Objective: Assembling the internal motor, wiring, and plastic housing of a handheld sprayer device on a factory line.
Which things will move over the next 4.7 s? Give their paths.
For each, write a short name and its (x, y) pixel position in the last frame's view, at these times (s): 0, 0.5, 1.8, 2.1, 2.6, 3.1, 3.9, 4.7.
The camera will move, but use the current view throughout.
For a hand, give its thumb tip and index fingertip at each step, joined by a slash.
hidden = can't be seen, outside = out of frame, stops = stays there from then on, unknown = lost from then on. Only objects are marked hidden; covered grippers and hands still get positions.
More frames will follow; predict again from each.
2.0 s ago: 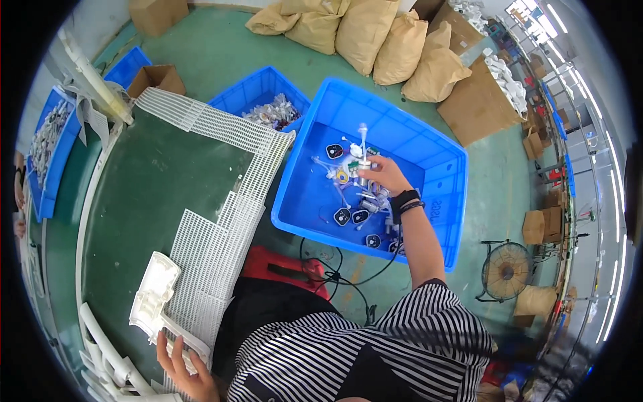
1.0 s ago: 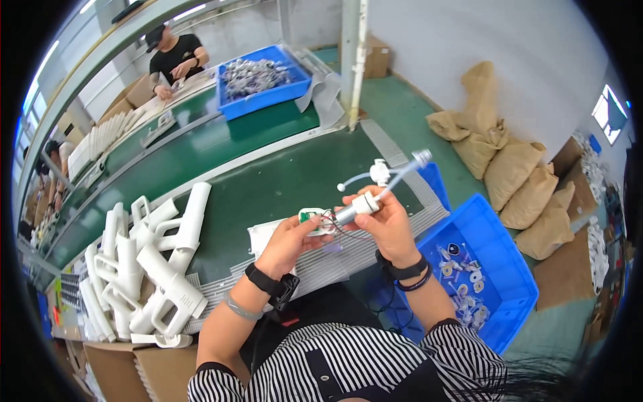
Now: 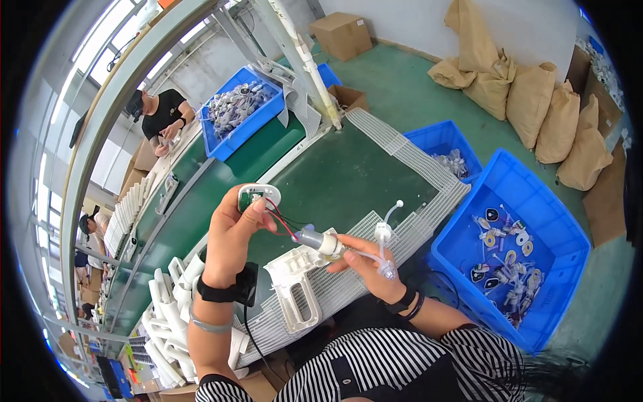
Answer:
wired motor and pump assembly: (318, 241) (329, 232) (341, 251) (339, 237) (291, 267) stops
left hand: (257, 201)/(262, 191) (292, 210)/(295, 196) (321, 225)/(333, 216) (280, 260)/(285, 251) (264, 288)/(266, 283) (269, 289)/(262, 290) (269, 278)/(258, 265) (270, 280)/(261, 267)
right hand: (347, 255)/(335, 238) (355, 290)/(347, 296) (338, 269)/(321, 240) (342, 250)/(336, 217) (302, 270)/(287, 255) (308, 268)/(298, 256) stops

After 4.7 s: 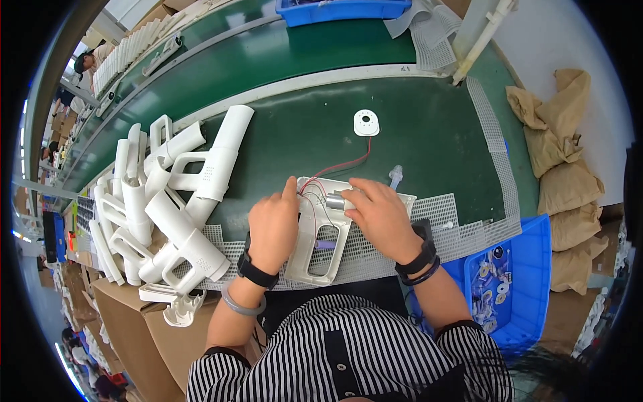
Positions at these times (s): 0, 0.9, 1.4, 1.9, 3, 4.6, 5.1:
wired motor and pump assembly: (337, 201) (335, 200) (332, 201) (331, 200) (340, 202) (310, 187) (307, 192)
left hand: (295, 201)/(291, 179) (286, 202)/(282, 179) (292, 204)/(288, 181) (296, 204)/(289, 178) (304, 241)/(300, 229) (310, 253)/(301, 230) (312, 262)/(304, 235)
right hand: (349, 213)/(346, 194) (346, 213)/(346, 196) (344, 215)/(343, 194) (345, 214)/(343, 194) (379, 266)/(370, 239) (320, 211)/(318, 206) (318, 208)/(315, 204)

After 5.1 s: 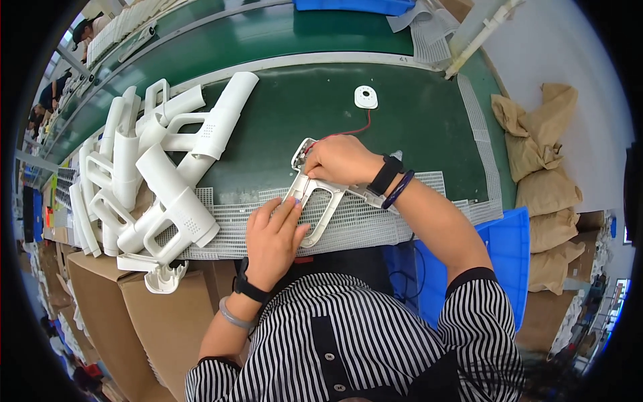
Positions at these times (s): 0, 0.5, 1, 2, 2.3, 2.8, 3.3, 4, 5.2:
wired motor and pump assembly: (304, 159) (303, 157) (341, 169) (354, 173) (374, 191) (357, 202) (367, 195) (360, 168) (338, 164)
left hand: (305, 230)/(300, 200) (296, 213)/(302, 184) (301, 179)/(306, 151) (345, 219)/(353, 213) (372, 189)/(375, 181) (391, 207)/(404, 201) (414, 187)/(413, 187) (382, 153)/(372, 145) (385, 186)/(387, 179)
right hand: (313, 177)/(309, 174) (312, 177)/(310, 174) (411, 191)/(411, 171) (379, 207)/(367, 191) (350, 242)/(349, 233) (344, 240)/(347, 234) (343, 242)/(344, 231) (342, 230)/(362, 204) (344, 228)/(366, 203)

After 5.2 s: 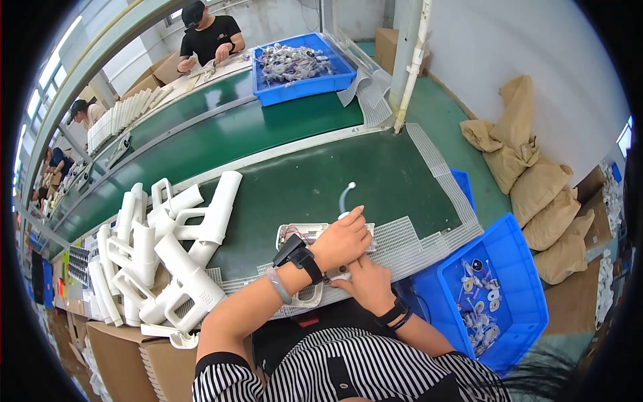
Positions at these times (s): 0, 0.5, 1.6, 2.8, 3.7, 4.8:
white plastic sprayer housing half: (301, 241) (301, 241) (304, 242) (316, 251) stops
wired motor and pump assembly: (316, 233) (332, 254) (317, 236) stops
left hand: (359, 242)/(360, 235) (352, 235)/(357, 229) (362, 236)/(361, 233) (307, 260)/(307, 241) (307, 268)/(306, 245) (309, 229)/(316, 207)
right hand: (335, 285)/(348, 260) (337, 286)/(348, 259) (379, 248)/(380, 221) (364, 251)/(367, 246) (363, 253)/(361, 247) (357, 261)/(357, 251)

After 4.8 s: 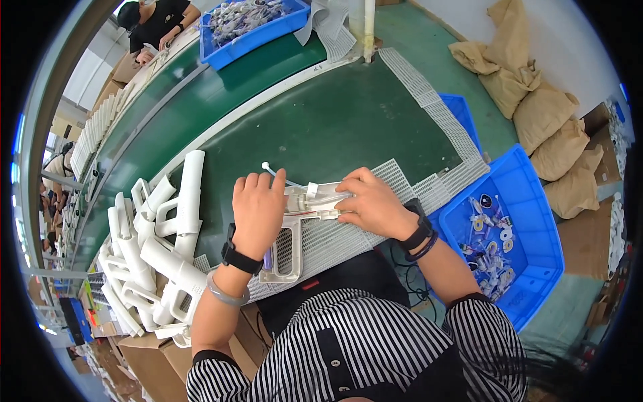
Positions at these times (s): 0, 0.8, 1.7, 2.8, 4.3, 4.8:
white plastic sprayer housing half: (293, 216) (295, 216) (280, 210) (262, 231) (237, 154) (176, 84)
wired motor and pump assembly: (295, 202) (303, 201) (340, 203) (269, 220) (240, 137) (181, 78)
left hand: (280, 195)/(282, 169) (249, 198)/(259, 179) (322, 218)/(323, 207) (329, 255)/(318, 220) (241, 282)/(236, 277) (266, 255)/(252, 242)
right hand: (342, 221)/(340, 209) (340, 221)/(339, 209) (338, 222)/(340, 212) (343, 197)/(335, 185) (271, 121)/(282, 127) (192, 75)/(194, 76)

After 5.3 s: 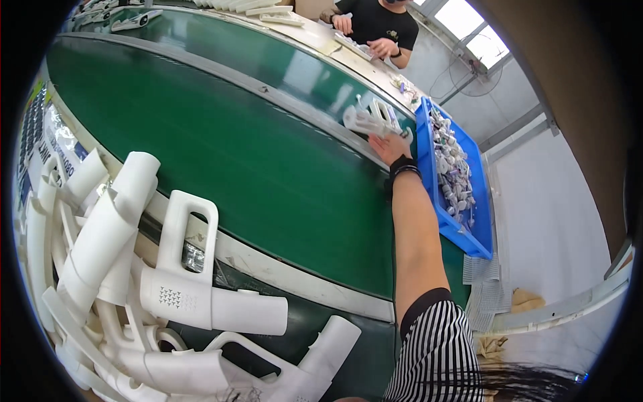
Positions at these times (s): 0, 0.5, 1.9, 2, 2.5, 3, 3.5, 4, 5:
white plastic sprayer housing half: (374, 119) (383, 134) stops
wired motor and pump assembly: (376, 118) (386, 129) stops
white plastic sprayer housing half: (306, 372) (301, 376) outside outside outside outside outside stops
left hand: (287, 378)/(290, 369) outside outside outside outside outside outside outside outside/(489, 397)
right hand: (383, 137)/(382, 131) (337, 340)/(305, 308) outside outside outside outside unknown

